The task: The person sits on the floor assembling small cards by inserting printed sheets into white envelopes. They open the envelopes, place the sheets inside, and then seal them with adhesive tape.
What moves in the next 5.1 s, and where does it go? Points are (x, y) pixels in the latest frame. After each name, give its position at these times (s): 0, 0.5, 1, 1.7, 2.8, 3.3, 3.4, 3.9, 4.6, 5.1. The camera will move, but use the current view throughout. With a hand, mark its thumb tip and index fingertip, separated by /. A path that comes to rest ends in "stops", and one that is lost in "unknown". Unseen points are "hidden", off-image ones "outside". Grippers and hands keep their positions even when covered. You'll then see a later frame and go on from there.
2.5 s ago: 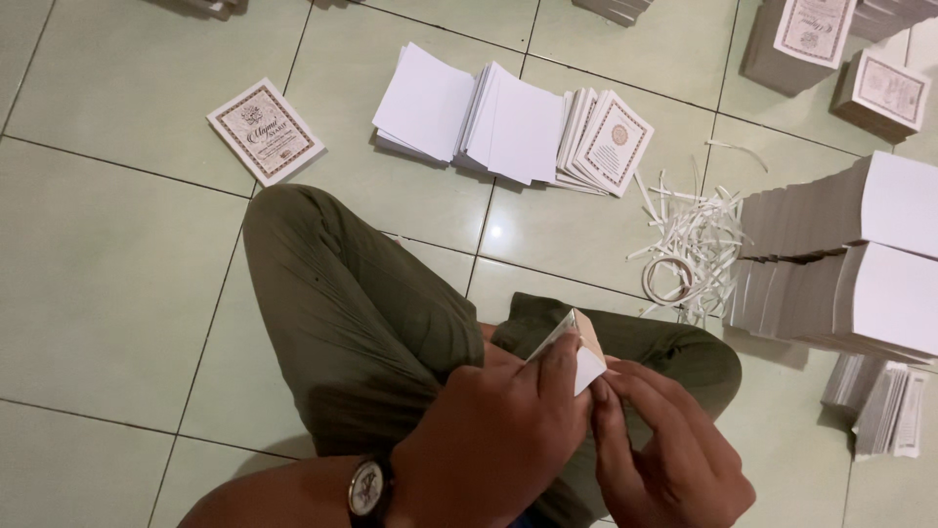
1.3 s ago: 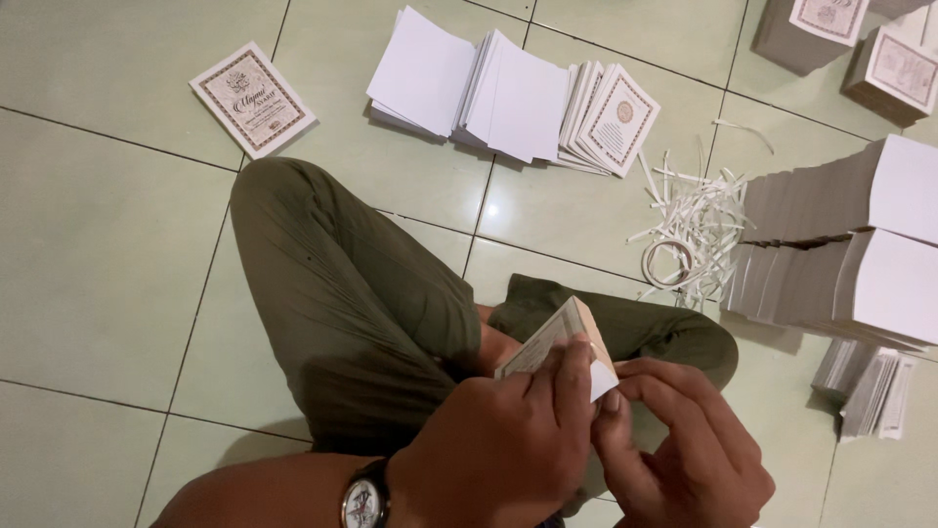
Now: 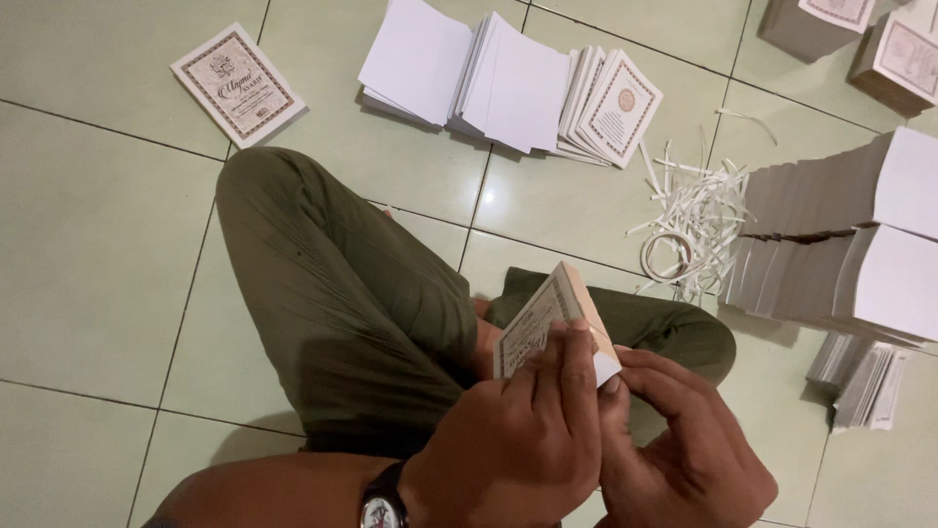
small booklet with ornate border: (554, 331) (559, 336) (561, 333) (551, 331) (517, 227) (499, 236) (492, 234) (505, 236) (505, 225) (505, 225)
folded white sheet with gold print: (416, 59) (416, 59) (416, 59) (416, 59) (416, 59) (416, 59) (416, 59) (414, 32) (507, 174) (576, 299)
left hand: (619, 377)/(580, 327) (608, 384)/(576, 328) (611, 387)/(582, 330) (606, 378)/(569, 321) (491, 193)/(489, 190) (466, 202)/(469, 196) (461, 206)/(458, 194) (493, 204)/(474, 197) (497, 239)/(450, 162) (474, 285)/(479, 254)
right hand: (621, 368)/(618, 376) (618, 375)/(616, 373) (622, 375)/(624, 381) (612, 372)/(604, 367) (718, 240)/(721, 230) (443, 132)/(445, 93) (425, 132)/(416, 64) (425, 84)/(428, 83) (547, 206)/(578, 218) (701, 276)/(698, 299)

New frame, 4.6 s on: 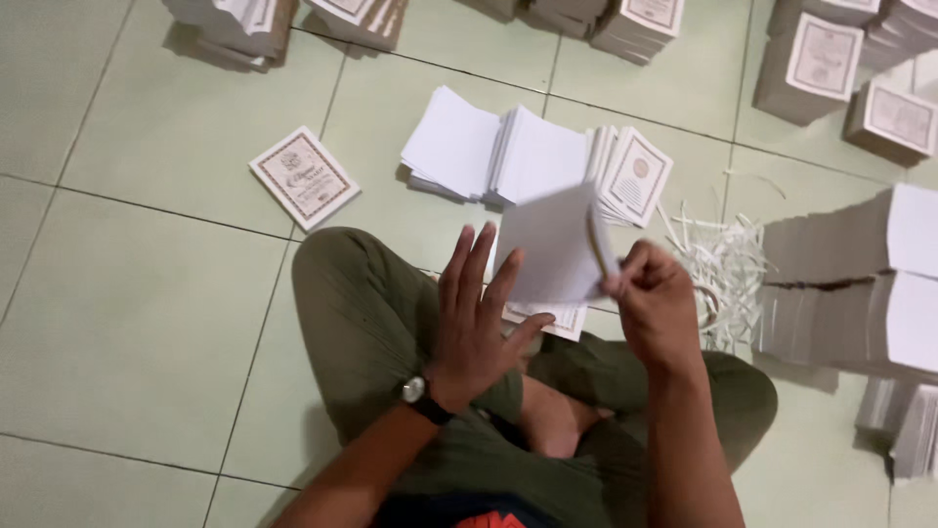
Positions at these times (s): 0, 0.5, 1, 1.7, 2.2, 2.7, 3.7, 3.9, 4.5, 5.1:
folded white sheet with gold print: (554, 246) (622, 354) (626, 367) (576, 399) (575, 389) (585, 395) (552, 420) (578, 376) (578, 380) (581, 385)
left hand: (554, 304)/(518, 246) (531, 345)/(531, 316) (540, 340)/(543, 314) (618, 351)/(624, 335) (611, 319)/(618, 304) (629, 313)/(634, 300) (629, 312)/(633, 284) (585, 295)/(571, 233) (578, 323)/(575, 320) (586, 325)/(585, 324)
right hand: (594, 274)/(621, 282) (738, 330)/(737, 350) (737, 352)/(739, 364) (619, 415)/(648, 338) (621, 431)/(649, 350) (635, 449)/(670, 364) (589, 418)/(585, 424) (614, 414)/(607, 419) (594, 437)/(587, 444) (590, 444)/(585, 443)

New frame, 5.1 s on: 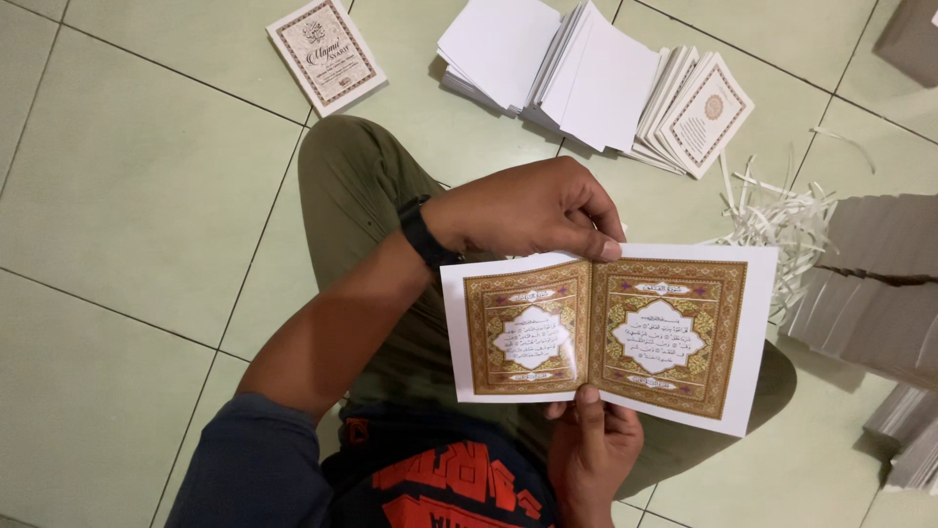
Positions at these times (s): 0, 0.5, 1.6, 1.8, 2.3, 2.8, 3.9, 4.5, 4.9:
folded white sheet with gold print: (594, 329) (595, 330) (575, 327) stops
right hand: (588, 390)/(583, 388) (586, 392)/(583, 388) (558, 388)/(554, 397) (559, 388)/(554, 398) (558, 388)/(557, 389) (559, 388)/(548, 402) (559, 388)/(548, 405) (560, 389)/(553, 394) (560, 388)/(551, 405)

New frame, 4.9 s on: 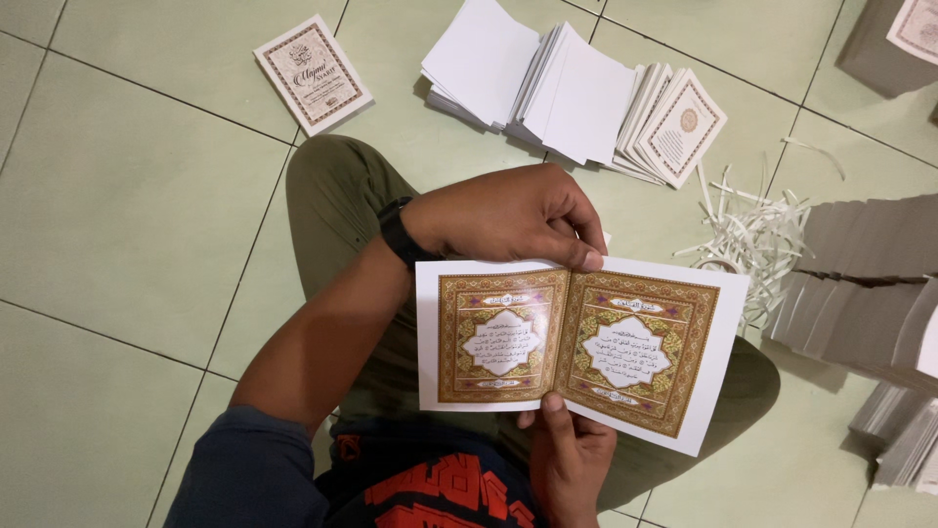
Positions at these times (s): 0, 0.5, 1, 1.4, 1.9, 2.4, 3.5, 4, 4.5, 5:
folded white sheet with gold print: (564, 337) (565, 338) (565, 338) (565, 337) (610, 324) (608, 321) (626, 322) (650, 351) stops
folded white sheet with gold print: (481, 62) (481, 62) (481, 62) (481, 62) (481, 62) (497, 66) (666, 57) (829, 141) (836, 157) (823, 142)
left hand: (600, 271)/(592, 275) (601, 271)/(591, 275) (602, 271)/(594, 275) (599, 271)/(593, 272) (473, 103)/(503, 71) (474, 92)/(472, 79) (459, 128)/(488, 119) (499, 193)/(539, 171) (508, 189)/(551, 174) (506, 187)/(547, 168)
right hand: (550, 397)/(541, 414) (549, 400)/(543, 401) (549, 398)/(542, 411) (552, 393)/(529, 418) (617, 360)/(612, 388) (613, 354)/(616, 343) (633, 353)/(637, 337) (658, 384)/(664, 365) (660, 387)/(676, 359) (657, 382)/(680, 354)

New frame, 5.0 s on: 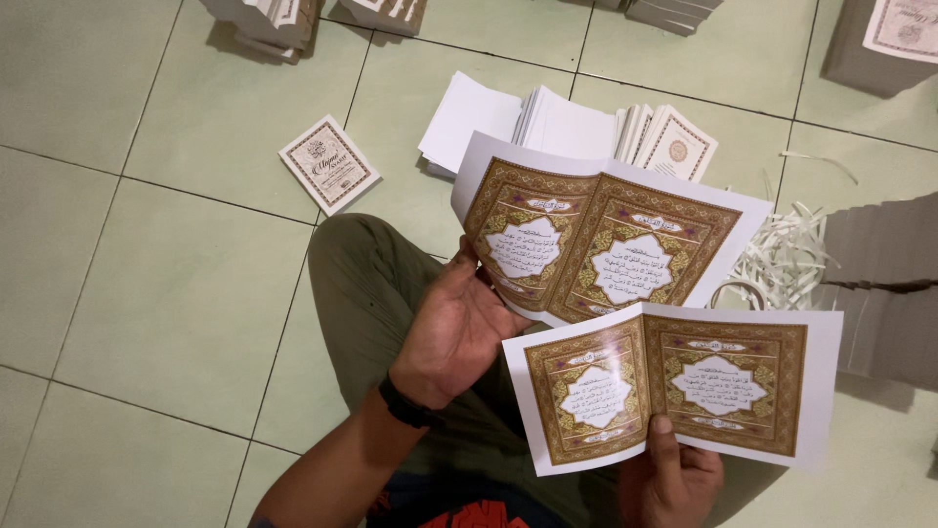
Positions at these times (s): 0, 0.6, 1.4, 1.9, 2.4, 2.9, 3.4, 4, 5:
folded white sheet with gold print: (589, 242) (589, 239) (592, 242) (587, 238) (582, 236) (583, 236) (578, 236) (576, 232) (484, 116)
left hand: (477, 253)/(516, 229) (477, 248)/(516, 226) (470, 240)/(517, 229) (470, 245)/(496, 223) (467, 244)/(489, 224) (469, 246)/(489, 224) (467, 250)/(496, 223) (458, 239)/(494, 217) (487, 181)/(482, 166)

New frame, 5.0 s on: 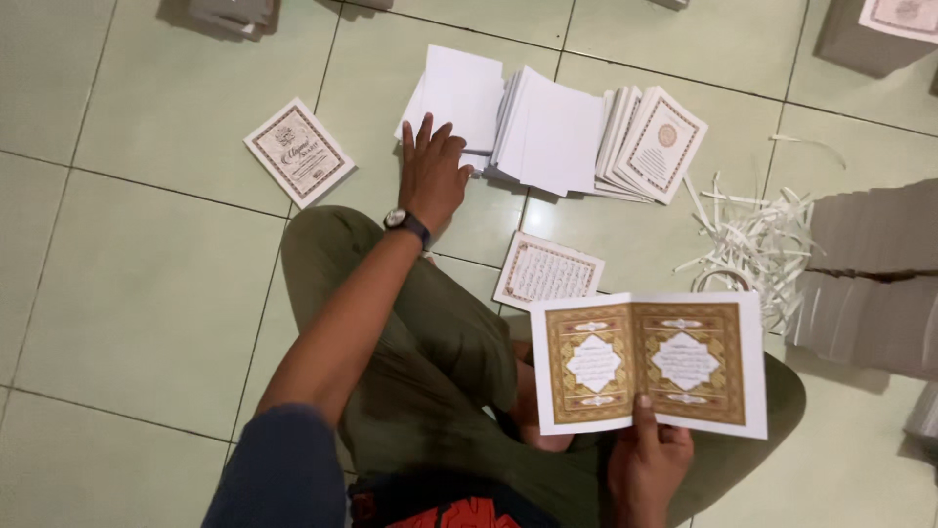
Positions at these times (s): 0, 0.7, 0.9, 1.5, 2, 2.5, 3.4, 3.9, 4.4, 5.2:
folded white sheet with gold print: (642, 364) (565, 409) (559, 383) (553, 299) (566, 273) (564, 258) stops
left hand: (466, 167)/(461, 152) (549, 324)/(556, 331) (542, 329)/(537, 322) (521, 253)/(514, 252) (526, 242)/(520, 240) (524, 235)/(521, 231) (522, 239)/(517, 229) (523, 235)/(520, 223) stops
right hand: (644, 398)/(651, 382) (607, 402)/(614, 377) (642, 388)/(642, 360) (597, 290)/(608, 273) (608, 275)/(618, 265) (605, 258)/(616, 251) stops

